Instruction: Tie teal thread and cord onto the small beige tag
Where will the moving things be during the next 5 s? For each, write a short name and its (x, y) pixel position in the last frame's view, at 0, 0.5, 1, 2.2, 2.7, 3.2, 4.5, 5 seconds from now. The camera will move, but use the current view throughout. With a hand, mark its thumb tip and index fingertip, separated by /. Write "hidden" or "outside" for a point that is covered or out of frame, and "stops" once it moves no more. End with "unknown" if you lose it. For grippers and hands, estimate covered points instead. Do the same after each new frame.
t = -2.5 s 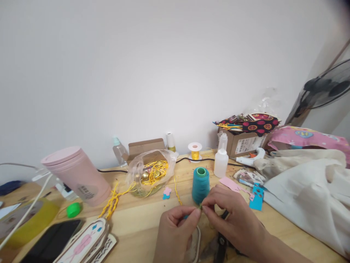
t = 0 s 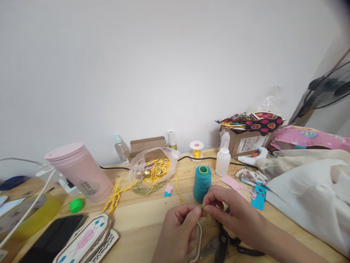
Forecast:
left hand: (201, 204)/(202, 219) (205, 207)/(207, 220) (201, 205)/(202, 218) (205, 209)/(205, 222) (203, 207)/(202, 217) (209, 214)/(203, 216) (194, 207)/(191, 220) (198, 210)/(193, 223)
right hand: (207, 207)/(207, 213) (209, 207)/(208, 213) (212, 199)/(212, 207) (209, 208)/(208, 216) (207, 209)/(201, 213) (204, 217)/(199, 217) (203, 208)/(201, 216) (202, 211)/(199, 215)

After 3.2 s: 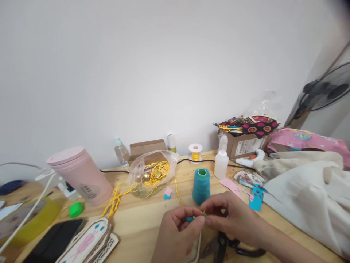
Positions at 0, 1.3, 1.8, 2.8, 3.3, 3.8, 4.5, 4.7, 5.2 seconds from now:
olive green cord with teal thread tassel: (203, 214) (197, 215) (198, 216) (201, 219) (201, 226) (201, 220) (203, 224) (203, 225) (205, 229)
left hand: (208, 216)/(202, 218) (193, 209)/(190, 222) (198, 212)/(192, 225) unknown
right hand: (203, 218)/(198, 219) (203, 210)/(200, 218) (201, 213)/(198, 217) (215, 207)/(216, 213) (205, 221)/(198, 225) (209, 217)/(204, 220) (211, 220)/(209, 225) (210, 220)/(207, 224) (215, 226)/(212, 231)

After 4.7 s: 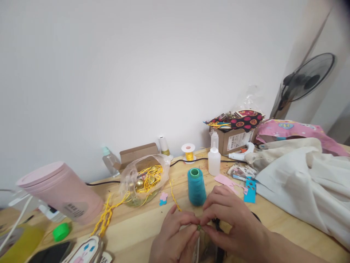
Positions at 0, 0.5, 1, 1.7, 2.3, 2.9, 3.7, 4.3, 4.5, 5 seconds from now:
left hand: (191, 233)/(199, 233) (196, 237)/(203, 242) (198, 232)/(205, 249) (201, 231)/(210, 244) (192, 233)/(200, 236) (189, 234)/(201, 234) (192, 233)/(200, 231) (197, 229)/(204, 233) (197, 229)/(203, 233) (199, 227)/(202, 232)
right hand: (205, 221)/(202, 226) (211, 227)/(208, 233) (204, 232)/(204, 234) (208, 224)/(204, 232) (207, 222)/(205, 228) (208, 222)/(207, 235) (210, 229)/(208, 234) (210, 222)/(207, 238) (210, 222)/(208, 237) (207, 222)/(203, 229)

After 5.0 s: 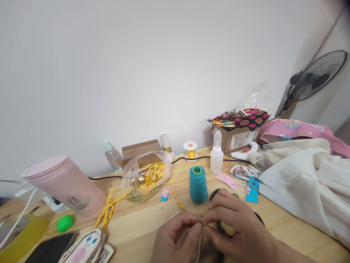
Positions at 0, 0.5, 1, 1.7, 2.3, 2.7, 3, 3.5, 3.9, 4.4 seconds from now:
olive green cord with teal thread tassel: (202, 221) (204, 223) (203, 226) (204, 223) (201, 224) (203, 225) (204, 227) (201, 225) (203, 226) (201, 232)
left hand: (200, 224)/(203, 229) (202, 227)/(205, 229) (203, 227)/(206, 231) (202, 231)/(208, 229) (202, 224)/(204, 224) (203, 230)/(209, 233) (202, 236)/(210, 240) (201, 227)/(204, 231) (204, 228)/(206, 232) (205, 228)/(204, 245)
right hand: (209, 220)/(205, 227) (211, 219)/(209, 232) (211, 225)/(210, 233) (205, 225)/(210, 230) (208, 222)/(207, 231) (213, 221)/(210, 235) (215, 226)/(214, 240) (208, 223)/(208, 231) (210, 219)/(210, 231) (207, 222)/(202, 229)

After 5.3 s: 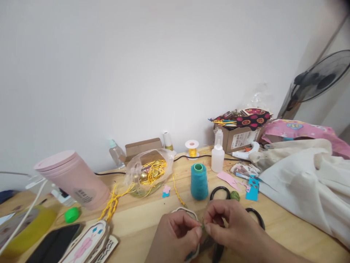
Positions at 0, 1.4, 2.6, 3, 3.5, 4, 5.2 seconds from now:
olive green cord with teal thread tassel: (202, 229) (203, 229) (198, 223) (199, 223) (196, 221) (200, 218) (199, 220)
left hand: (206, 227)/(201, 235) (209, 231)/(205, 236) (199, 215)/(200, 234) (200, 213)/(200, 233) (197, 209)/(198, 217) (200, 212)/(199, 223) (201, 213)/(202, 233)
right hand: (211, 228)/(208, 232) (215, 226)/(213, 236) (204, 227)/(202, 223) (201, 236)/(202, 235) (199, 236)/(204, 251) (207, 213)/(205, 221) (205, 214)/(204, 224)

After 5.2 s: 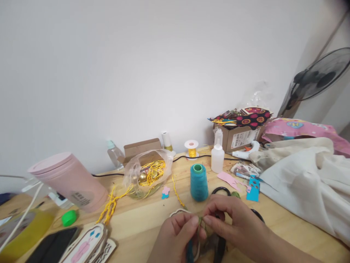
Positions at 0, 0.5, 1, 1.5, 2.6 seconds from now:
olive green cord with teal thread tassel: (199, 222) (202, 220) (204, 228) (202, 222) (202, 226)
left hand: (201, 216)/(202, 236) (205, 216)/(204, 228) (207, 219)/(204, 238) (208, 218)/(204, 231) (204, 219)/(204, 224)

